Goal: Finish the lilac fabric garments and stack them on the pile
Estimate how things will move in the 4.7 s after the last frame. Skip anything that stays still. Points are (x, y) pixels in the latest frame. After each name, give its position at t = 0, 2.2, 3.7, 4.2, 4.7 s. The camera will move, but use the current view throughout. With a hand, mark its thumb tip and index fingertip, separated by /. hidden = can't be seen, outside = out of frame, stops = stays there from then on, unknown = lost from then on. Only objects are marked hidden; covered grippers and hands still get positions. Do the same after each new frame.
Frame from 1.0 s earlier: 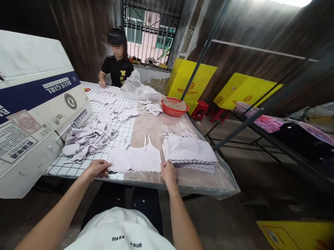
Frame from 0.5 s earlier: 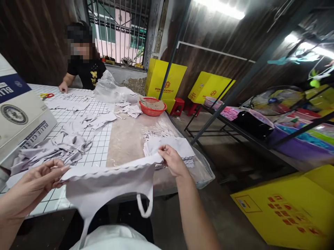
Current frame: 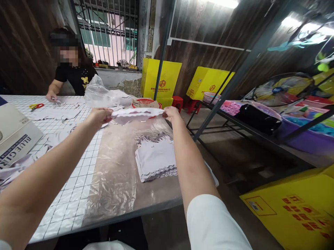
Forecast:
lilac scalloped garment: (137, 113) (134, 153) stops
lilac scalloped garment: hidden (55, 156) (99, 196) (86, 197) (98, 175)
left hand: (116, 109)/(114, 109) (53, 151)/(56, 149) (78, 202)/(82, 198) (103, 180)/(102, 173) (78, 172)/(78, 169)
right hand: (162, 107)/(162, 107) (130, 162)/(130, 158) (110, 176)/(105, 178) unknown

